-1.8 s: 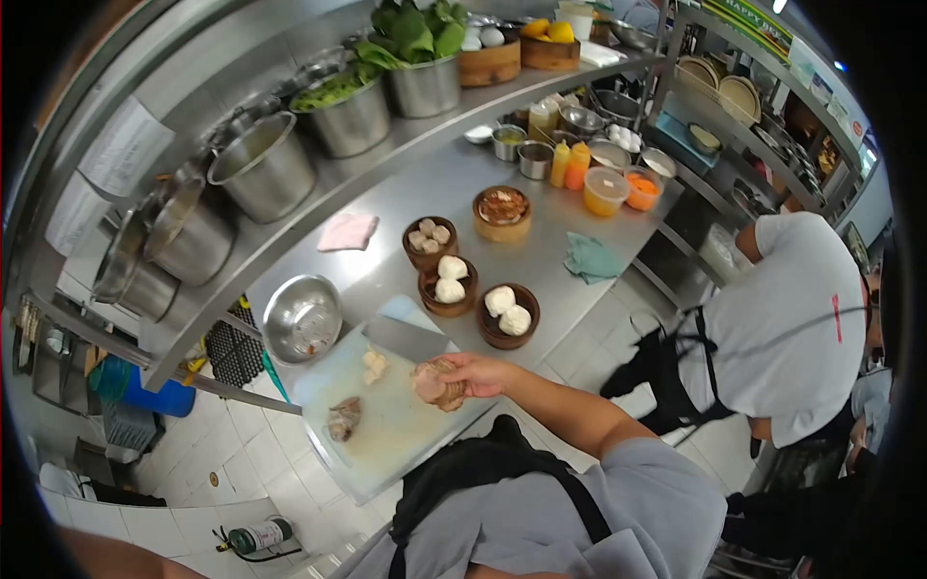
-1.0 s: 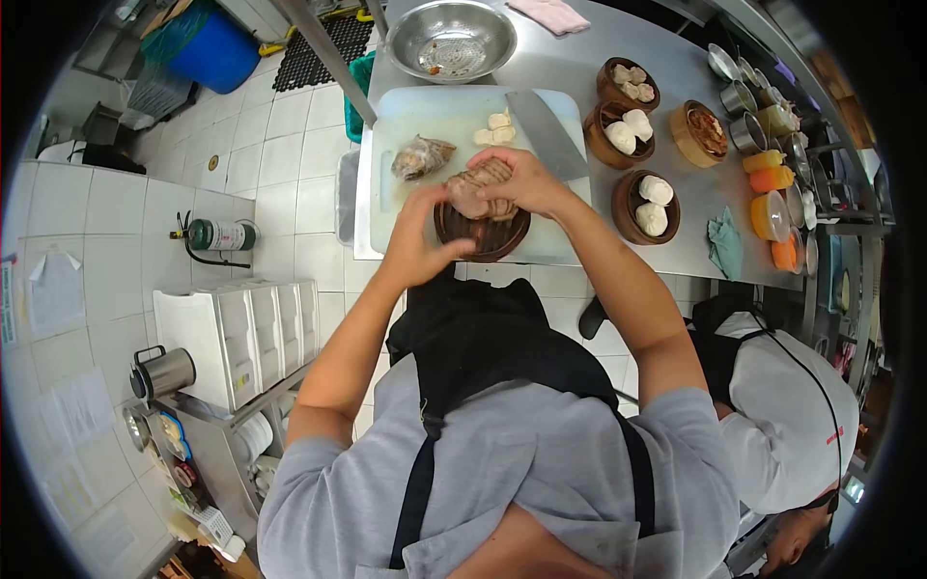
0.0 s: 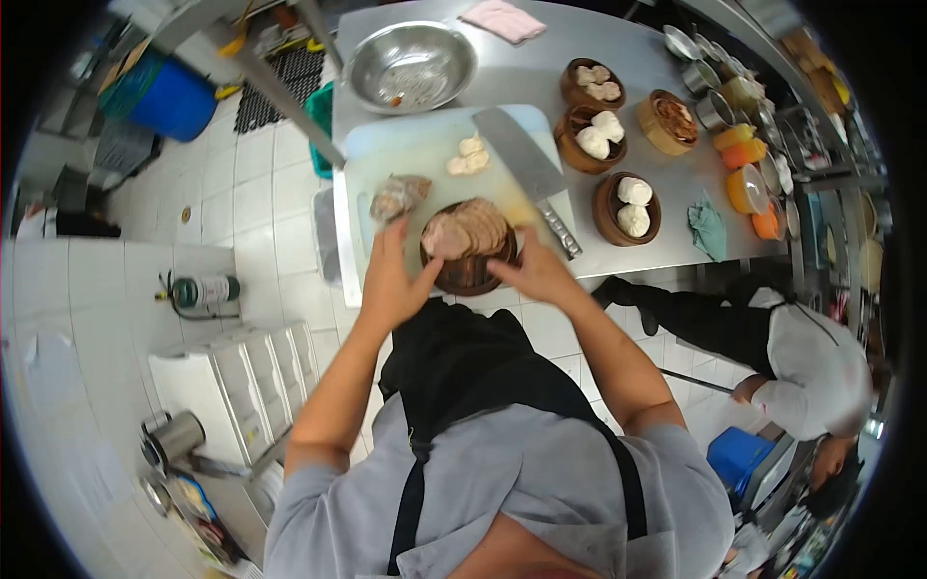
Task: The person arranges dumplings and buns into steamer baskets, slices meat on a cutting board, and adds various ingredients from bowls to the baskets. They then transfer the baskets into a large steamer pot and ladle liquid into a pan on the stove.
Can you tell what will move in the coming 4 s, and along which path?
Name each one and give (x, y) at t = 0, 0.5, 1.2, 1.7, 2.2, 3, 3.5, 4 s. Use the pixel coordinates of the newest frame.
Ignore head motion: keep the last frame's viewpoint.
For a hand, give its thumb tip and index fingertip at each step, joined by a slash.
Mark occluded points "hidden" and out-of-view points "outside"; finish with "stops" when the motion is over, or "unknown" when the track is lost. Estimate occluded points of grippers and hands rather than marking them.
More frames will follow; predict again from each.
stack of sliced meat: (465, 230) (605, 103) (644, 62) (661, 45) stops
bamboo basket for sliced meat: (469, 252) (609, 125) (644, 75) (657, 56) stops
plastic-wrapped meat chunk: (400, 195) (400, 195) (406, 190) (412, 195) (529, 223) (774, 219) (780, 128) hidden
left hand: (440, 258)/(413, 220) (404, 170)/(396, 151) (426, 196)/(388, 172) (424, 209)/(411, 174) (465, 256)/(456, 205) (607, 253)/(621, 233) (649, 194)/(641, 179) (547, 164)/(528, 154)
right hand: (495, 253)/(519, 222) (655, 122)/(648, 120) (696, 58)/(688, 65) (657, 232)/(659, 227) (516, 246)/(536, 191) (765, 227)/(774, 212) (783, 121)/(790, 118) (777, 120)/(778, 113)

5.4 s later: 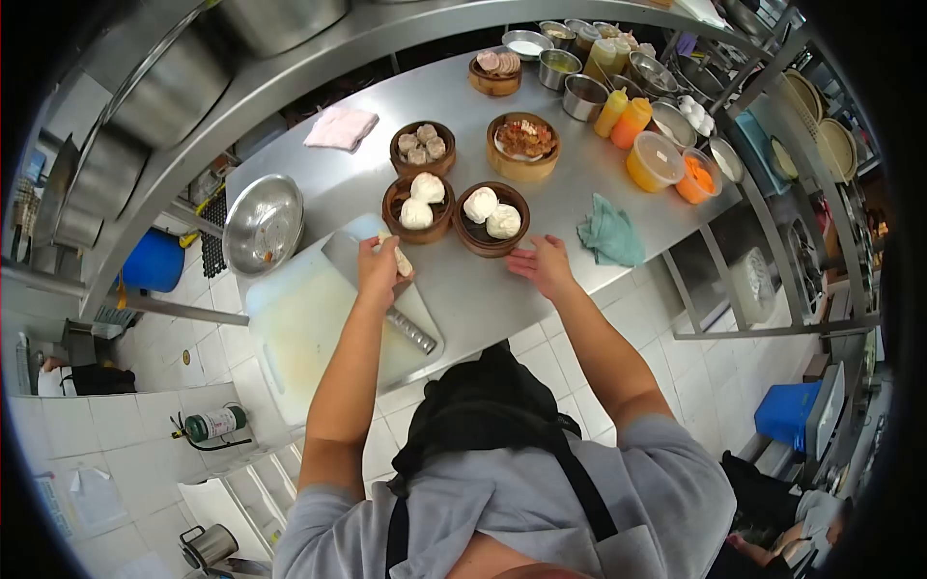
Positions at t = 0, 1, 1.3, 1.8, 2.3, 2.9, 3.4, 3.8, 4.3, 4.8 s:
small pale food slices: (397, 258) (405, 191) (403, 221) (319, 305) (321, 324) (321, 324) (321, 324) (321, 324) hidden hidden
bamboo basket with two white buns: (491, 219) (485, 193) (484, 182) stops
long steel ladle with wooden handle: hidden hidden hidden hidden hidden (229, 78) (229, 78) (229, 78) (229, 78) (241, 63)
left hand: (397, 234)/(386, 236) (401, 170)/(393, 171) (392, 202)/(389, 195) (333, 304)/(309, 288) (248, 440)/(234, 421) (186, 429)/(188, 426) (141, 290)/(143, 288) (166, 236)/(169, 232) (215, 111)/(222, 116) (242, 79)/(239, 82)
right hand: (528, 231)/(547, 230) (523, 174)/(533, 160) (519, 183)/(523, 181) (587, 230)/(601, 205) (317, 292)/(322, 262) (173, 290)/(178, 297) (177, 290)/(183, 303) (217, 316)/(235, 323) (222, 266)/(226, 266) (238, 94)/(251, 94)

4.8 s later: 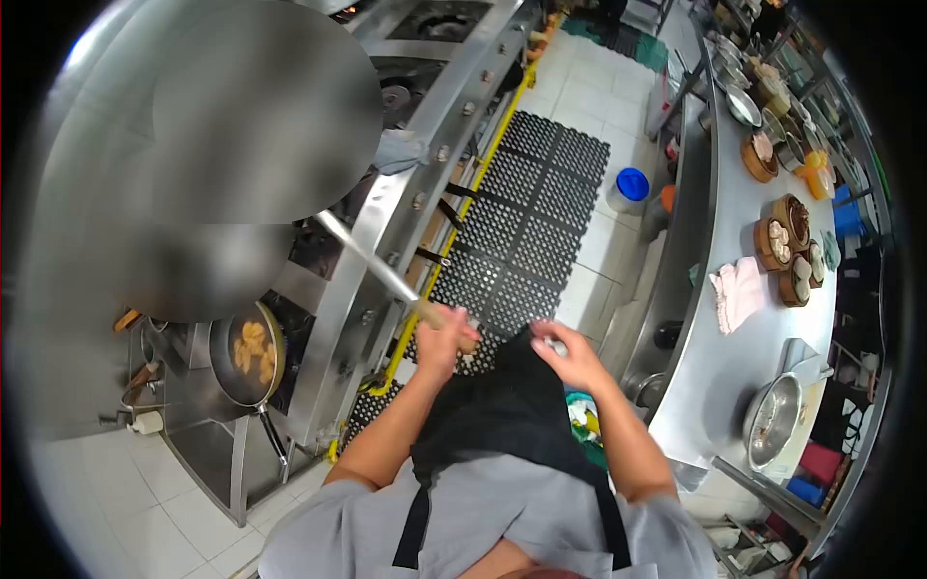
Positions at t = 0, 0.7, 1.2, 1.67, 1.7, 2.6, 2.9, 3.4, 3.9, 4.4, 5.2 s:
long steel ladle with wooden handle: (380, 269) (599, 205) (593, 116) (615, 7) outside outside outside outside outside outside outside
red frying pan with black handle: hidden hidden (475, 137) (573, 35) (572, 24) outside outside outside outside outside outside
left hand: (460, 304)/(453, 314) (468, 189)/(467, 208) (508, 153)/(516, 155) (570, 58)/(562, 61) (570, 49)/(562, 53) outside outside outside outside outside outside
right hand: (535, 344)/(539, 322) (609, 240)/(615, 242) (617, 147)/(624, 147) (629, 36)/(634, 39) (628, 27)/(634, 31) outside outside outside outside outside outside

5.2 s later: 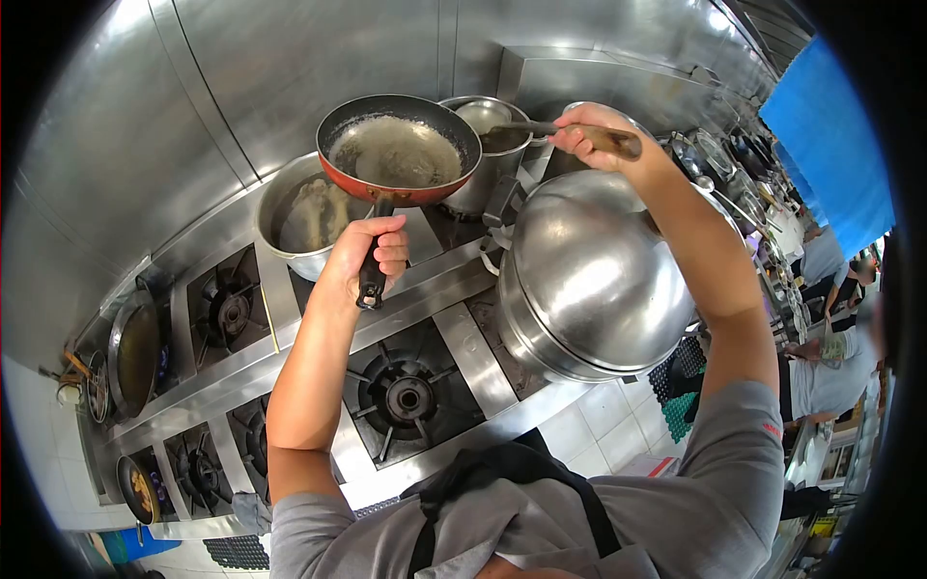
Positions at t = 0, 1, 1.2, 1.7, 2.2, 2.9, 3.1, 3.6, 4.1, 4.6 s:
long steel ladle with wooden handle: (547, 129) (556, 133) (535, 147) (547, 117) (560, 115) (522, 142) (523, 147) (557, 128) (575, 193) (540, 356)
red frying pan with black handle: (398, 149) (428, 139) (405, 146) (396, 153) (436, 140) (399, 161) (391, 166) (393, 166) (399, 202) (406, 347)
left hand: (399, 211)/(381, 229) (422, 199)/(406, 214) (399, 211)/(387, 226) (393, 217)/(378, 232) (427, 194)/(410, 208) (390, 229)/(373, 246) (382, 234)/(362, 255) (386, 234)/(375, 248) (394, 295)/(384, 312) (435, 451)/(436, 456)
right hand: (559, 115)/(554, 130) (577, 150)/(583, 151) (543, 148)/(549, 154) (568, 105)/(559, 121) (605, 153)/(605, 153) (525, 139)/(534, 141) (534, 133)/(542, 140) (593, 123)/(589, 134) (646, 225)/(624, 212) (618, 425)/(600, 395)

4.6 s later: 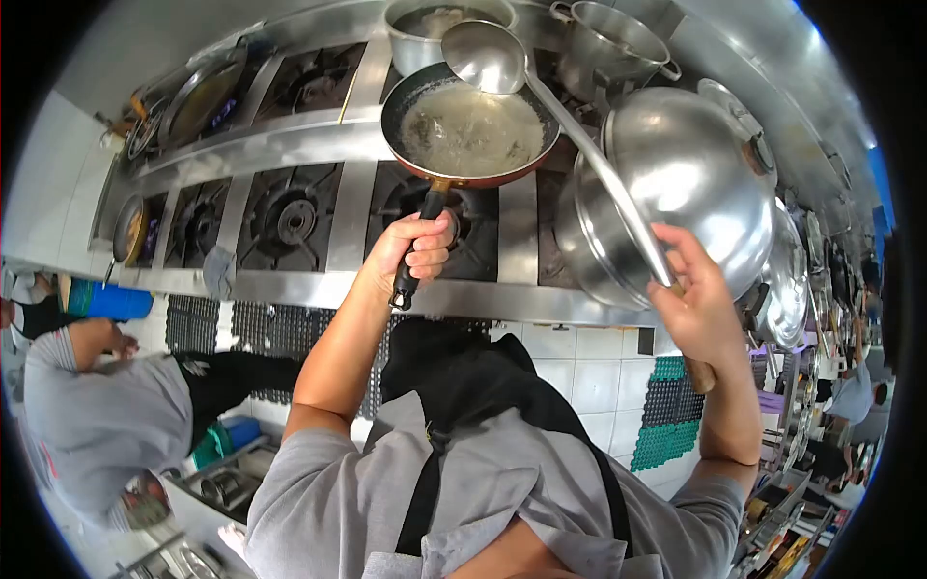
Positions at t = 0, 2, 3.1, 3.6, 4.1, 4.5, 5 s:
long steel ladle with wooden handle: (601, 171) (341, 236) stops
red frying pan with black handle: (469, 124) (429, 201) stops
green stove lighter: hidden hidden (478, 271) (287, 410) hidden hidden hidden
left hand: (440, 215)/(438, 218) outside (344, 321)/(367, 317) (271, 489)/(275, 472) outside outside/(335, 577) (379, 564)/(384, 559)
right hand: (655, 286)/(651, 232) (259, 521)/(250, 513) (476, 278)/(479, 266) (288, 408)/(278, 396) unknown

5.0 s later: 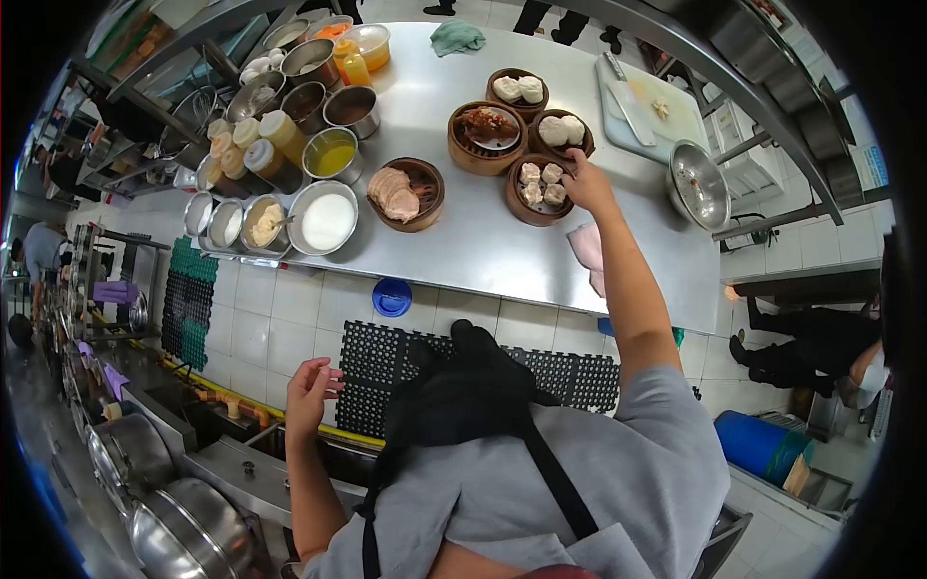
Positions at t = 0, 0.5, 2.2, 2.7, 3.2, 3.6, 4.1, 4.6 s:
bamboo basket with two white buns: (561, 136) (559, 137) (206, 569) (206, 569) (206, 569) (206, 569) hidden hidden
bamboo basket with four dumplings: (542, 188) (561, 195) hidden (187, 535) (187, 535) (187, 535) hidden hidden
large domed steel steamer lid: (177, 538) (177, 538) hidden hidden outside outside (110, 533) (109, 538)
left hand: (324, 365)/(328, 358) (215, 419)/(214, 410) unknown

